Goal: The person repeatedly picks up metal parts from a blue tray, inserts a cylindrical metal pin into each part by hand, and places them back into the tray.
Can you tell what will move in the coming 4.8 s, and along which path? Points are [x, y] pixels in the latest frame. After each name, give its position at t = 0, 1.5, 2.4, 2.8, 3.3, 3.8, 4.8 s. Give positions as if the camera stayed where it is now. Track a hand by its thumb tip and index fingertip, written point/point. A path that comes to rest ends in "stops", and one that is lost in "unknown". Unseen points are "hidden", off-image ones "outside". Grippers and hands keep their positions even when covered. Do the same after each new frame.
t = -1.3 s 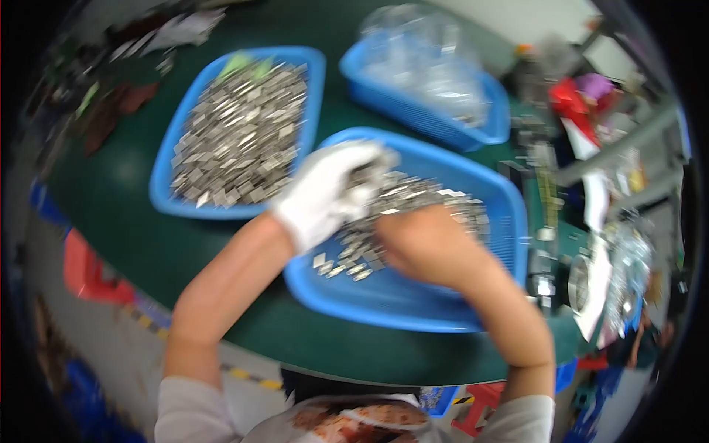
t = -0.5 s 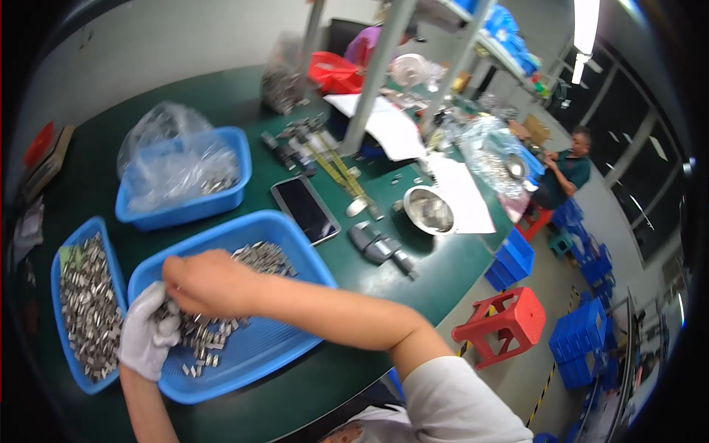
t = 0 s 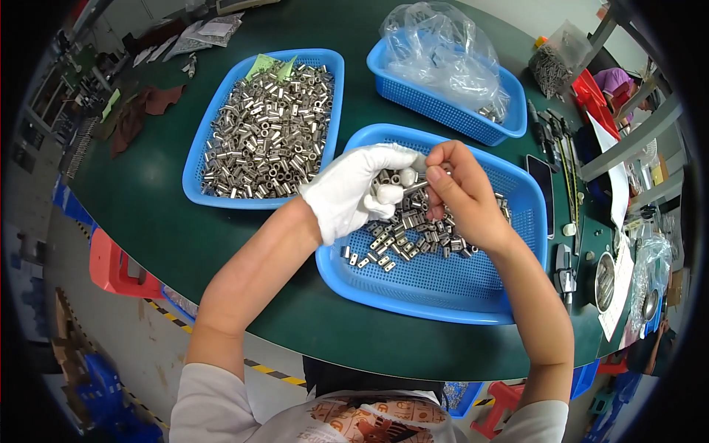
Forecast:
cylindrical metal pin: [421, 185] [448, 140] [447, 168] [445, 158] [441, 146] [455, 165] [445, 149]
handful of metal sleeves: [390, 181] [398, 192] [404, 185] [388, 168] [396, 186] [393, 180] [390, 167]
left hand: [409, 158]/[417, 167] [423, 160]/[423, 177] [419, 151]/[418, 170] [397, 138]/[413, 149] [419, 154]/[420, 169] [414, 146]/[419, 160] [396, 140]/[409, 150]
right hand: [431, 171]/[428, 170] [430, 184]/[450, 170] [446, 172]/[442, 162] [434, 198]/[428, 190] [434, 176]/[444, 164] [450, 162]/[447, 151] [450, 193]/[439, 184]

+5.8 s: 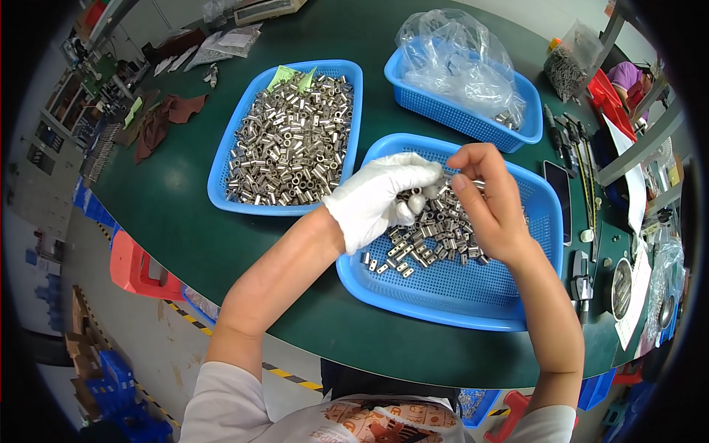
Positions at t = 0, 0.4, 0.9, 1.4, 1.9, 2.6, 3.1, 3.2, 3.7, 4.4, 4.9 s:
cylindrical metal pin: [465, 181] [463, 168] [461, 154] [472, 176] hidden hidden [468, 178] [465, 179] [465, 180] [464, 184] [461, 185]
handful of metal sleeves: [409, 195] [402, 177] [409, 194] [410, 196] [404, 179] [407, 199] [408, 205] stops
left hand: [432, 171]/[433, 178] [409, 150]/[422, 161] [431, 164]/[434, 172] [433, 166]/[435, 176] [413, 154]/[422, 161] [433, 170]/[437, 176] [438, 174]/[436, 185] [437, 174]/[436, 184] [437, 175]/[434, 186] stops
right hand: [459, 181]/[457, 166] [451, 206]/[445, 199] [453, 187]/[460, 179] [467, 180]/[463, 163] [454, 209]/[448, 203] [451, 181]/[451, 169] [477, 174]/[469, 161] [474, 176]/[468, 163] [471, 180]/[467, 169] [477, 178]/[475, 173] [469, 178]/[472, 173]

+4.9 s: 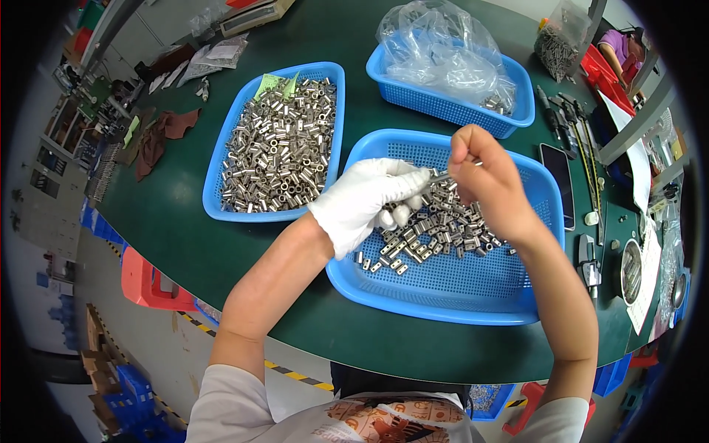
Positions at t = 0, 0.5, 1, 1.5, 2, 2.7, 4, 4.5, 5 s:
cylindrical metal pin: [445, 176] [460, 176] [459, 156] [458, 139] [460, 149] [461, 164] [447, 174] [472, 160] [456, 168]
left hand: [421, 171]/[420, 184] [426, 166]/[423, 181] [422, 156]/[423, 170] [263, 84]/[283, 79] [438, 172]/[444, 177] [417, 160]/[425, 167] stops
right hand: [454, 168]/[456, 163] [462, 172]/[463, 163] [444, 172]/[441, 156] [456, 165]/[462, 154] [448, 182]/[446, 165] [460, 173]/[450, 150] [449, 173]/[449, 156] [468, 160]/[472, 173] [460, 165]/[466, 180]

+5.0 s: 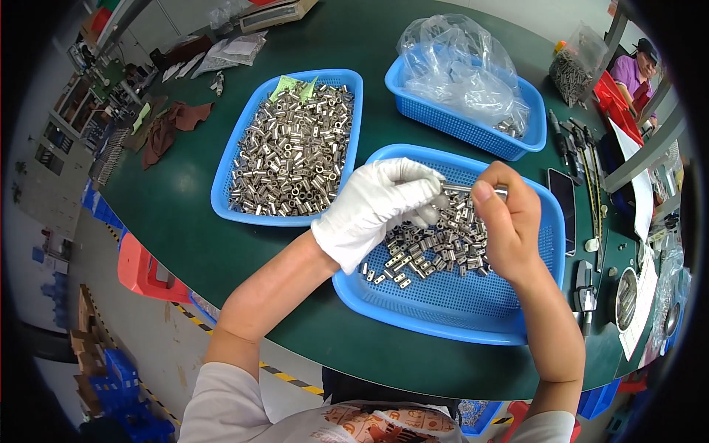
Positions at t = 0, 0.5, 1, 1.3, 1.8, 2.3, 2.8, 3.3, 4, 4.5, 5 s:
cylindrical metal pin: [470, 189] [458, 194] [456, 195] [453, 197] [565, 152] hidden hidden hidden [467, 173] [460, 188] [465, 190]
left hand: [432, 183]/[439, 185] [430, 186]/[435, 185] [432, 191]/[439, 194] [445, 199]/[446, 199] [434, 174]/[436, 186] [405, 172]/[419, 181] [409, 170]/[414, 180] [426, 177]/[424, 186] [427, 169]/[437, 177] [435, 178]/[441, 186] [442, 183]/[444, 197]
right hand: [475, 187]/[478, 202] [462, 201]/[472, 205] [459, 204]/[466, 210] [450, 204]/[456, 207] [589, 155]/[567, 175] unknown

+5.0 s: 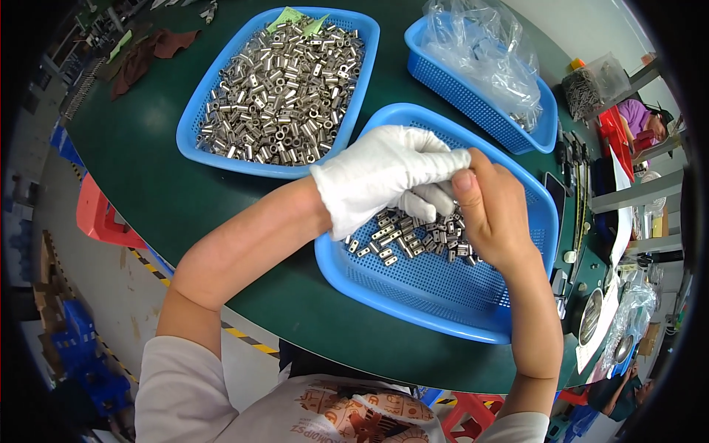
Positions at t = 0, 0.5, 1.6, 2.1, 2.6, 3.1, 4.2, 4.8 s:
cylindrical metal pin: [481, 175] [487, 179] [487, 145] [483, 177] [490, 170] hidden hidden [476, 149]
handful of metal sleeves: [457, 177] [460, 182] [453, 167] [454, 173] [438, 165] [427, 169] [408, 168] [419, 187]
left hand: [463, 162]/[459, 178] [471, 165]/[453, 178] [452, 154]/[451, 162] [460, 163]/[453, 177] [445, 150]/[443, 164] [441, 144]/[444, 152] [436, 141]/[440, 158] [451, 164]/[451, 174]
right hand: [454, 174]/[458, 177] [502, 167]/[499, 191] [465, 174]/[469, 163] [503, 174]/[501, 155] [493, 182]/[487, 172] [447, 196]/[450, 182] [481, 189]/[474, 181] [463, 178]/[471, 168]

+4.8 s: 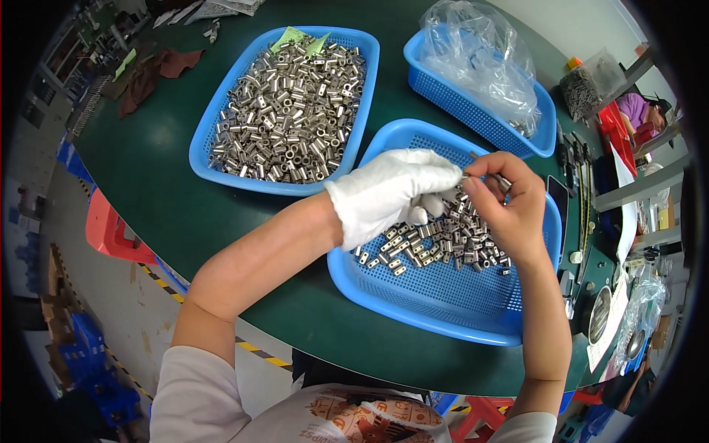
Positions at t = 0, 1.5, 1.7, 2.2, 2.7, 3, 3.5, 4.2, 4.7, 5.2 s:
cylindrical metal pin: [475, 157] hidden [471, 163] [484, 189] [477, 172] [473, 164] [479, 184] hidden hidden hidden
handful of metal sleeves: [423, 197] [422, 198] [429, 209] [421, 201] [424, 178] [422, 209] [426, 192] [421, 177] [418, 182] [418, 208]
left hand: [452, 173]/[452, 183] [454, 171]/[450, 183] [464, 187]/[453, 198] [453, 174]/[449, 189] [430, 150]/[440, 160] [462, 180]/[453, 191] [445, 165]/[450, 177] [427, 150]/[439, 159] [433, 157]/[443, 164] [457, 181]/[452, 193]
right hand: [465, 186]/[471, 176] [467, 215]/[468, 204] [468, 203]/[474, 187] [480, 197]/[473, 183] [466, 221]/[465, 211] [467, 207]/[472, 194] [483, 190]/[475, 177] [470, 208]/[469, 201] [456, 214]/[457, 207] [461, 200]/[467, 191]

